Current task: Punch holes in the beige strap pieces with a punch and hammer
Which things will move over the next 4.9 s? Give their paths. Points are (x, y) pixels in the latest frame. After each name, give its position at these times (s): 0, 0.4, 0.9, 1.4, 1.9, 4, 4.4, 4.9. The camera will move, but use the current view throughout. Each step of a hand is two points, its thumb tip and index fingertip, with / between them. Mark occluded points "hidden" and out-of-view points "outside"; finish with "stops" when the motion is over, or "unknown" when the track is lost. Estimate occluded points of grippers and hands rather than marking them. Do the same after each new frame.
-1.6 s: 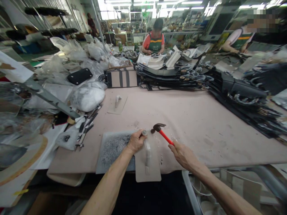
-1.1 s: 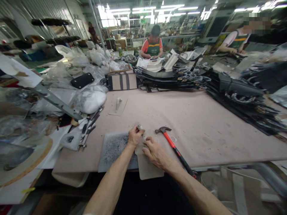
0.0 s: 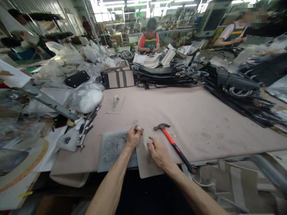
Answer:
claw hammer with red and black handle: (172, 143) (172, 141) (167, 128) (182, 115) (167, 138) (165, 135) stops
metal hole punch: (138, 129) (139, 129) (142, 131) (143, 131) (143, 132) (130, 134) (122, 134) (137, 129)
beige panel with strap handle: (116, 103) (116, 103) (116, 103) (116, 103) (116, 103) (123, 106) (150, 145) (146, 156)
left hand: (143, 130)/(140, 127) (144, 130)/(142, 129) (145, 133)/(145, 132) (145, 133)/(146, 133) (145, 134)/(146, 131) (132, 137)/(132, 134) (127, 133)/(124, 131) (143, 130)/(140, 128)
right hand: (149, 142)/(149, 137) (172, 143)/(175, 144) (165, 135)/(167, 141) (171, 127)/(172, 132) (167, 141)/(169, 143) (120, 101)/(126, 104) (146, 130)/(148, 130) (141, 147)/(143, 142)

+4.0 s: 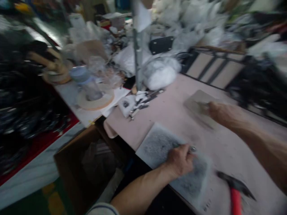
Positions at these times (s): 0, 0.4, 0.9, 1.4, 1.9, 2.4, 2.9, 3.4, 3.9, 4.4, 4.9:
claw hammer with red and black handle: (236, 202) (236, 202) (236, 202) outside outside outside outside outside outside outside outside
metal hole punch: (192, 150) (187, 145) (212, 159) (212, 157) (214, 161) (213, 163) (211, 164) (212, 163) (220, 148) (214, 161) (214, 160)
beige panel with strap handle: (203, 109) (214, 190) (189, 185) (186, 181) (186, 181) (186, 181) (186, 181) (186, 181) (198, 189) (191, 189) (192, 190)
left hand: (195, 157)/(195, 152) (195, 150)/(189, 143) (225, 170)/(217, 159) (223, 168)/(215, 158) (214, 168)/(216, 165) (216, 171)/(216, 169) (215, 170)/(215, 171) (215, 173)/(214, 170) (238, 161)/(225, 148) (228, 174)/(219, 162) (223, 171)/(217, 163)
right hand: (211, 103)/(210, 109) (244, 185)/(237, 179) (207, 185)/(205, 176) outside outside outside outside (226, 211)/(214, 190) (225, 195)/(226, 186) (223, 196)/(223, 185) outside

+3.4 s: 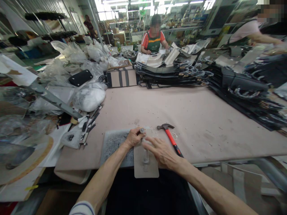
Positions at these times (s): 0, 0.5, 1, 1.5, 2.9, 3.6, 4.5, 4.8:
claw hammer with red and black handle: (173, 142) (173, 142) (173, 142) (173, 142) (166, 138) (178, 141) hidden hidden
metal hole punch: (141, 131) (128, 122) (140, 129) (142, 129) (144, 133) (145, 132) (128, 143) (120, 148)
beige panel with strap handle: (146, 156) (152, 153) (149, 157) (150, 157) (150, 157) (150, 157) (89, 163) outside
left hand: (145, 135)/(145, 134) (136, 122)/(132, 120) (146, 131)/(144, 128) (147, 131)/(145, 129) (147, 135)/(148, 135) (148, 135)/(148, 134) unknown
right hand: (155, 151)/(145, 145) (150, 143)/(150, 137) (148, 144)/(150, 138) (174, 147)/(176, 148) (173, 138)/(176, 143) (177, 143)/(178, 145) (99, 151)/(105, 143) (74, 212)/(70, 200)

